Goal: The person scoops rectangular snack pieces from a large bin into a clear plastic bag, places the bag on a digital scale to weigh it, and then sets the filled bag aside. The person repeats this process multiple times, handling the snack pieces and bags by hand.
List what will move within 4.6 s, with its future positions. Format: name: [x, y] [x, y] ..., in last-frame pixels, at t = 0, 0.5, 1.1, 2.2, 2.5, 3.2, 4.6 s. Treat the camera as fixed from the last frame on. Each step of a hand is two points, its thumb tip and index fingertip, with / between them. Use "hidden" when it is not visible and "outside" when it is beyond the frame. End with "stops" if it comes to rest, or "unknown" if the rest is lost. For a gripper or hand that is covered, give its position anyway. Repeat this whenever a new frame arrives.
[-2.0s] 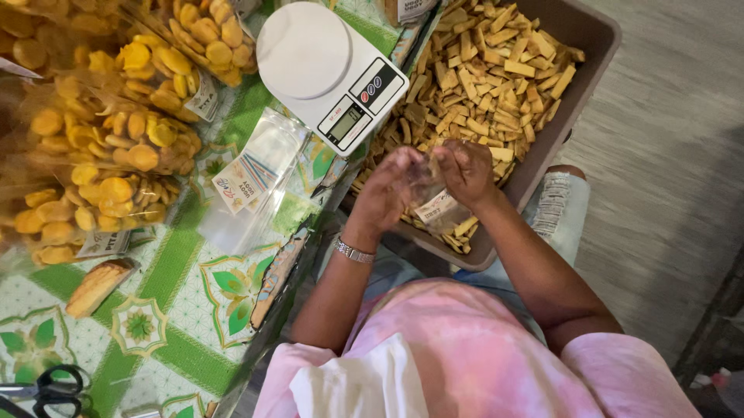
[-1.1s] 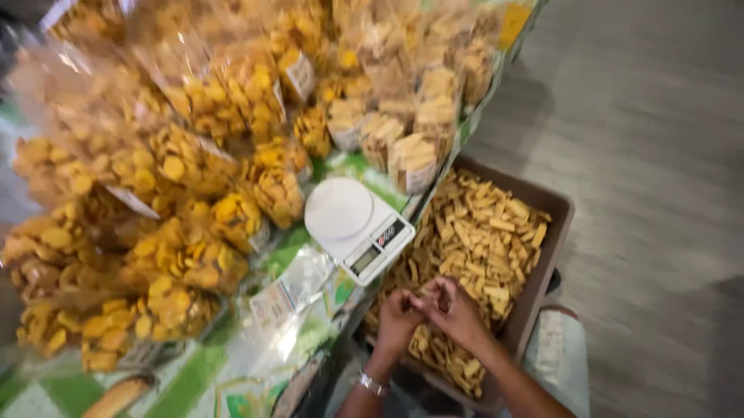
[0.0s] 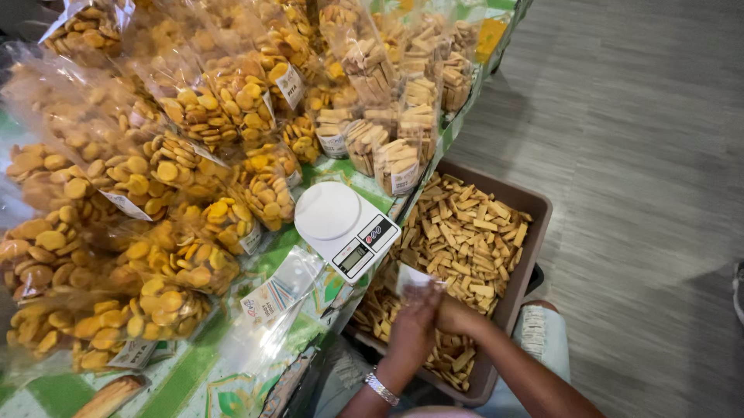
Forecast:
clear plastic bag with label: [418, 288] [432, 286] [423, 322] [455, 335] [460, 341] [416, 341] [410, 366]
left hand: [426, 318]/[441, 287] [411, 302]/[399, 272] [388, 292]/[400, 294] [404, 324]/[408, 292] [434, 346]/[419, 298] [371, 315]/[403, 307] [365, 318]/[402, 315]
right hand: [416, 311]/[403, 290] [424, 289]/[417, 274] [410, 342]/[404, 336] [435, 338]/[419, 328] [437, 325]/[419, 333] [407, 286]/[406, 278] [382, 261]/[386, 253]

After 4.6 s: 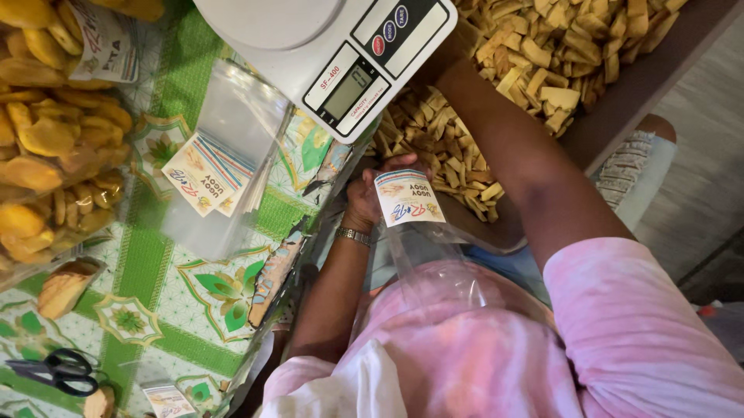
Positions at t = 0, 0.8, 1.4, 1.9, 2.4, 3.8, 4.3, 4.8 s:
clear plastic bag with label: [421, 232] [417, 227] [422, 231] [425, 229] [428, 229] [434, 229] [432, 224] [432, 219]
handful of rectangular snack pieces: hidden [496, 32] [479, 56] [467, 72] hidden hidden hidden [456, 132]
right hand: [384, 51]/[391, 32] [502, 8]/[490, 3] [446, 116]/[449, 87] [464, 88]/[476, 58] [465, 140]/[470, 119] [453, 129]/[472, 113] [443, 143]/[471, 103] [442, 151]/[453, 113]

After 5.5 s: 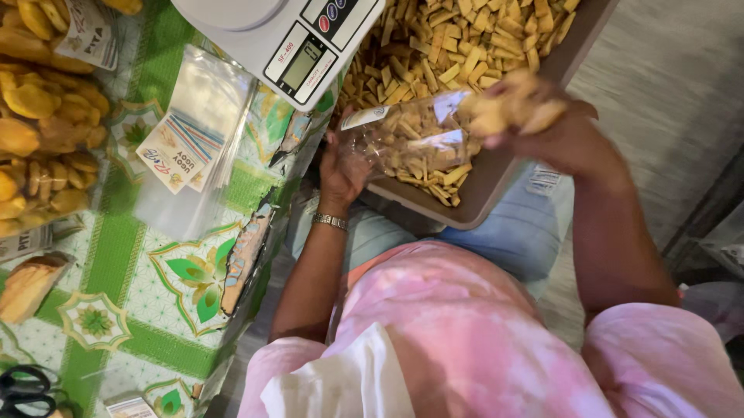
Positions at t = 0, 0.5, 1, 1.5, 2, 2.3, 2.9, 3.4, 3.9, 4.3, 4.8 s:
clear plastic bag with label: [405, 136] [406, 135] [436, 158] [438, 163] [438, 164] [446, 170] [395, 163] [393, 166] [384, 153] stops
handful of rectangular snack pieces: [511, 109] [494, 113] [409, 168] [396, 174] [399, 168] [403, 176] [371, 167] [377, 162] [367, 149] stops
left hand: [327, 137]/[352, 109] [331, 132]/[355, 99] [357, 134]/[382, 105] [353, 140]/[383, 120] [361, 139]/[390, 121] [381, 147]/[396, 120] [317, 148]/[338, 125] [322, 152]/[341, 128] [310, 135]/[334, 118] stops
right hand: [490, 144]/[493, 107] [478, 151]/[472, 119] [421, 193]/[422, 148] [431, 174]/[421, 162] [432, 176]/[418, 173] [424, 175]/[409, 162] [471, 125]/[476, 135] [421, 32]/[440, 11] [390, 53]/[406, 44] [378, 62]/[381, 32] [392, 91]/[383, 71]

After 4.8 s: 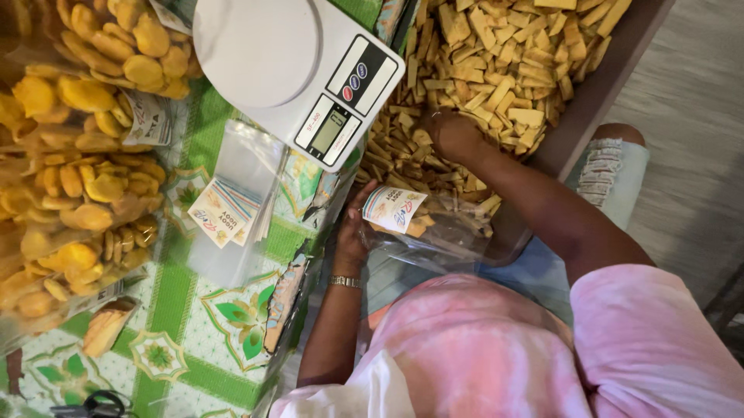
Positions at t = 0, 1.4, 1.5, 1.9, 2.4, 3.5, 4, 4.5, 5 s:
clear plastic bag with label: [421, 225] [421, 226] [422, 227] [422, 228] [423, 229] [430, 228] [428, 204] [436, 203] [439, 201]
handful of rectangular snack pieces: hidden [467, 85] [438, 103] hidden hidden [481, 159] [594, 142] [534, 183] [542, 179]
left hand: [350, 211]/[374, 184] [349, 210]/[374, 184] [351, 210]/[375, 184] [352, 210]/[375, 184] [351, 214]/[376, 186] [360, 218]/[381, 190] [353, 208]/[378, 180] [358, 213]/[372, 174] [365, 248]/[359, 178]
right hand: [432, 140]/[423, 121] [450, 101]/[466, 70] [424, 124]/[429, 95] [399, 144]/[405, 128] [399, 155]/[410, 143] [486, 155]/[463, 122] [572, 157]/[594, 102] [504, 203]/[514, 166] [526, 190]/[530, 152]

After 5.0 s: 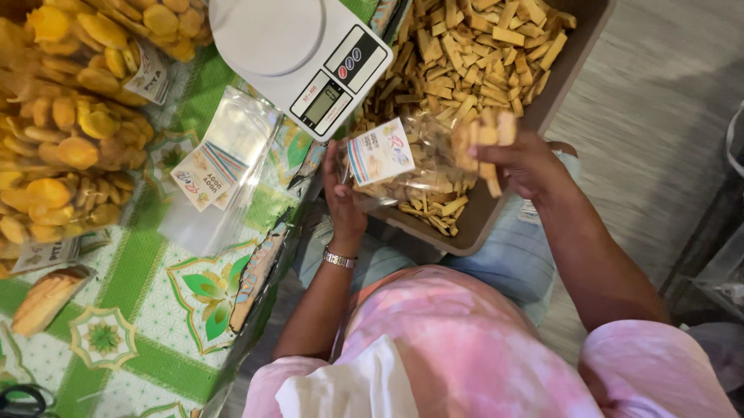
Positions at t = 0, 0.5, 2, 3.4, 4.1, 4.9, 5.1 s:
clear plastic bag with label: [403, 157] [414, 147] [436, 183] [445, 181] [441, 189] [437, 179] [439, 179]
handful of rectangular snack pieces: [379, 176] [388, 172] [400, 190] hidden hidden hidden hidden
handful of rectangular snack pieces: [486, 145] [500, 139] [445, 196] [416, 193] stops
left hand: [338, 190]/[332, 141] [355, 187]/[341, 138] [362, 159]/[395, 128] [362, 150]/[398, 132] [372, 155]/[404, 140] [379, 176]/[385, 147] [372, 172]/[388, 151]
right hand: [474, 153]/[476, 125] [489, 148]/[493, 116] [434, 214]/[430, 171] [433, 190]/[425, 160] [420, 226]/[405, 213] [447, 187]/[429, 165] [462, 174]/[437, 163]

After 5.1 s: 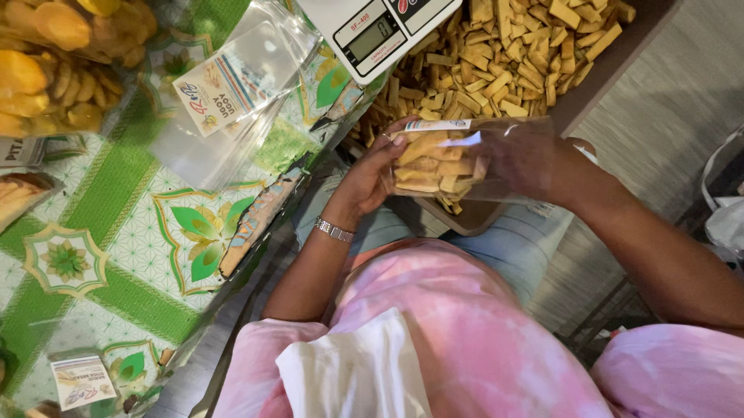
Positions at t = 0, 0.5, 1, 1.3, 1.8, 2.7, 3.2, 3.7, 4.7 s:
clear plastic bag with label: [467, 159] [468, 160] [470, 162] [462, 153] [469, 161] [468, 166] [471, 163] [474, 165] [468, 177]
left hand: [400, 138]/[417, 120] [399, 136]/[417, 122] [398, 137]/[420, 123] [395, 136]/[413, 118] [396, 132]/[421, 121] [398, 130]/[428, 119] [395, 130]/[424, 116] [406, 135]/[431, 119] [410, 134]/[437, 124]
right hand: [492, 158]/[471, 141] [468, 191]/[471, 169] [473, 182]/[466, 148] [493, 179]/[480, 160] [476, 184]/[468, 155] [467, 195]/[458, 172] [472, 187]/[463, 162] [483, 179]/[471, 166] [471, 207]/[469, 185]

